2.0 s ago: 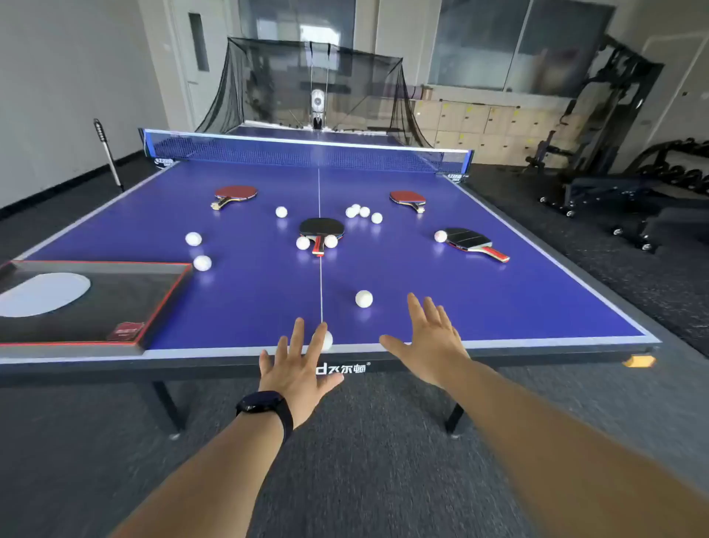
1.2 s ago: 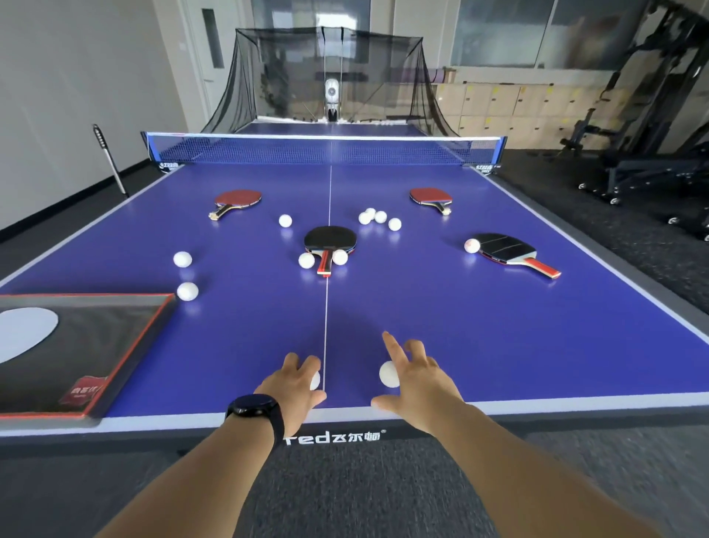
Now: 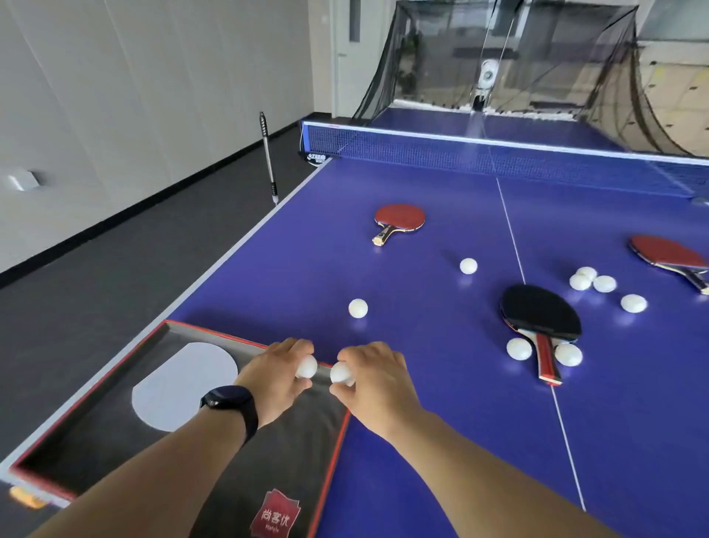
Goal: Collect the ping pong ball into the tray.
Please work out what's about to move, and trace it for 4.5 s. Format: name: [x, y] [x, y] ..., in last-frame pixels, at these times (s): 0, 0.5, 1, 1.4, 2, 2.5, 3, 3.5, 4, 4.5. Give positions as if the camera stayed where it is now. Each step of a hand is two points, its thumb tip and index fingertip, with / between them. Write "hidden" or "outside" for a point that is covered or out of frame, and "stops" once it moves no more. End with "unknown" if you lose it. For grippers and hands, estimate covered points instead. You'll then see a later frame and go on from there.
white ping pong ball: [306, 366] [320, 378] [314, 382] stops
white ping pong ball: hidden hidden hidden [422, 363] [270, 352] [290, 373] [299, 371] stops
white ping pong ball: [358, 308] [358, 308] [358, 308] [358, 308] [251, 326] [273, 366] stops
white ping pong ball: [518, 348] [518, 348] [518, 348] [518, 348] [518, 348] [518, 348] [520, 346] [521, 344] [463, 301] [231, 326]
white ping pong ball: [568, 354] [568, 354] [568, 354] [568, 354] [568, 354] [568, 354] [568, 354] [568, 354] [554, 339] [280, 341]
left hand: [309, 376]/[311, 352] [334, 395]/[338, 362] [337, 382]/[339, 321] [364, 310]/[372, 285] [265, 341]/[261, 321] [274, 392]/[283, 349] [349, 292]/[336, 270] [514, 363]/[534, 334] [468, 307]/[463, 288] [232, 338]/[237, 313]
right hand: [335, 383]/[342, 371] [339, 398]/[341, 371] [346, 388]/[346, 347] [423, 381]/[405, 359] [256, 361]/[268, 344] [291, 388]/[296, 352] [469, 317]/[482, 280] [584, 373]/[577, 343] [553, 355]/[559, 337] [278, 350]/[284, 334]

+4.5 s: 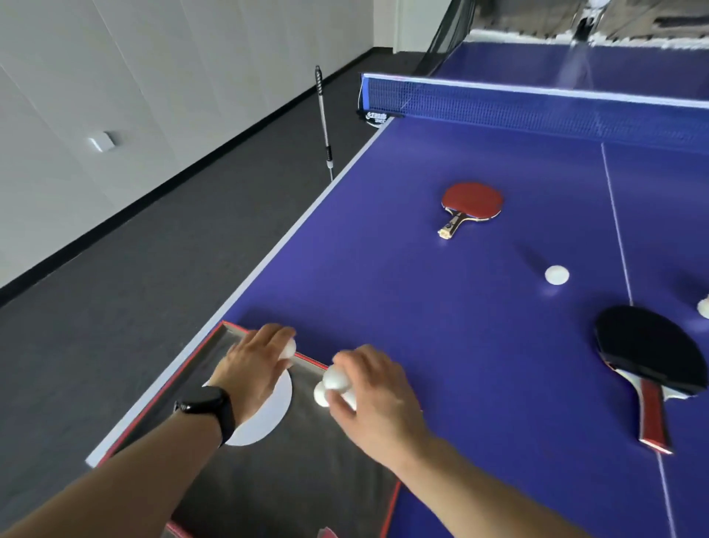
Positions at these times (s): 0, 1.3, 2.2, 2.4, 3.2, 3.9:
white ping pong ball: [286, 347] hidden hidden hidden [284, 365] hidden
white ping pong ball: [337, 378] hidden hidden hidden [302, 376] hidden
white ping pong ball: [556, 275] [556, 275] hidden hidden [253, 317] [262, 353]
white ping pong ball: outside outside outside outside [305, 338] [274, 364]
left hand: [287, 359]/[292, 331] [464, 277]/[455, 256] [580, 277]/[563, 274] [598, 260]/[567, 265] [260, 328]/[264, 305] [262, 372]/[270, 341]
right hand: [334, 391]/[340, 370] [595, 343]/[617, 303] outside outside [297, 349]/[302, 321] [273, 379]/[276, 347]

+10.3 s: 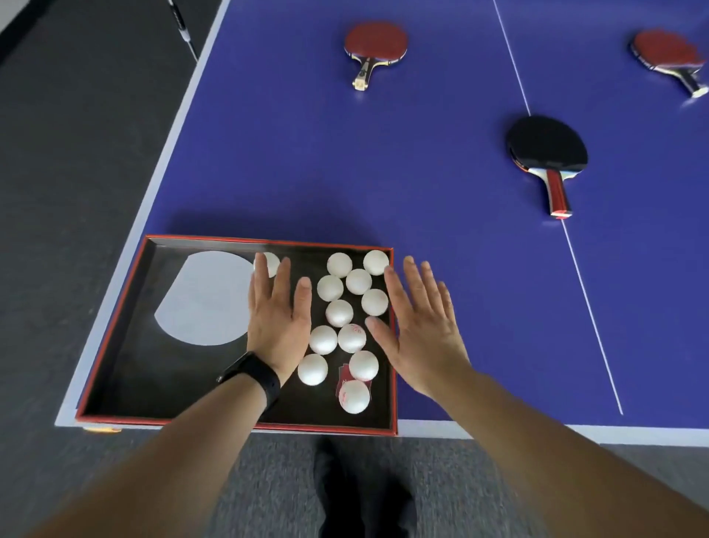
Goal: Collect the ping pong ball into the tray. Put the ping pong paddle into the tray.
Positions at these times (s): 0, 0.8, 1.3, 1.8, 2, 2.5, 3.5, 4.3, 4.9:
black paddle with red handle: [548, 154] [549, 148] [533, 138] [288, 117] [199, 199] [193, 305] [198, 291] hidden hidden
left hand: [302, 280]/[287, 259] [327, 257]/[316, 235] [317, 246]/[297, 228] [216, 93]/[231, 113] [151, 203]/[145, 182] [155, 301]/[160, 286] [174, 208]/[148, 188] [382, 66]/[361, 59] [344, 84]/[338, 86]
right hand: [373, 316]/[392, 268] [530, 214]/[553, 180] [523, 161]/[531, 173] [295, 203]/[323, 185] [208, 256]/[243, 250] [233, 322]/[236, 307] [229, 206]/[248, 169] [390, 74]/[397, 45] [399, 29]/[411, 35]

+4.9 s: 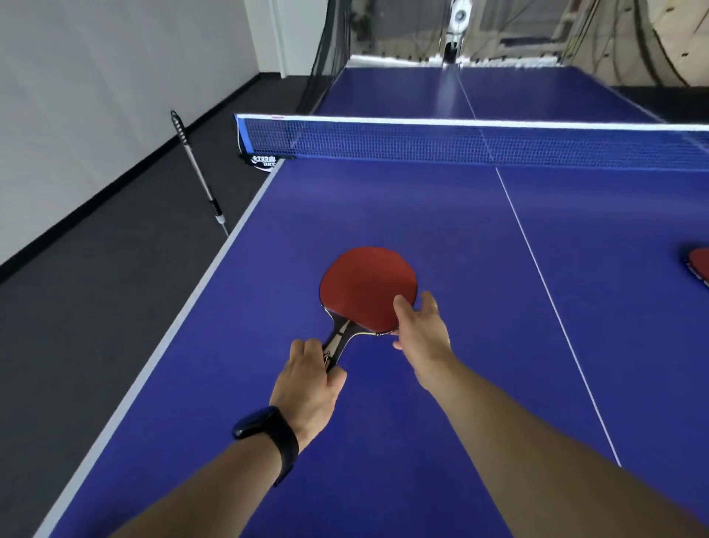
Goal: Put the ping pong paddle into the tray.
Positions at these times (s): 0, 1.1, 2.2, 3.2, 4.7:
red paddle with dark handle: [366, 295] outside hidden hidden outside
left hand: [332, 361]/[323, 367] outside outside/[653, 391] outside outside
right hand: [402, 297]/[419, 289] outside outside outside outside

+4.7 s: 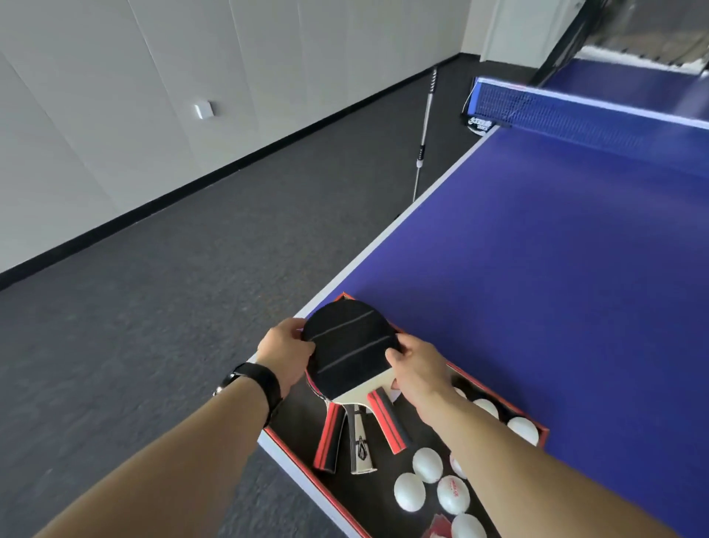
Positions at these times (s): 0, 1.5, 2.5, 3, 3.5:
black paddle with white streaks: [353, 359] hidden hidden [374, 411] [374, 411]
red paddle with dark handle: outside outside outside [636, 269] [352, 325]
left hand: [308, 349]/[321, 334] outside outside [592, 242]/[586, 239] [319, 293]/[332, 289]
right hand: [392, 349]/[383, 350] outside outside outside [389, 362]/[390, 345]

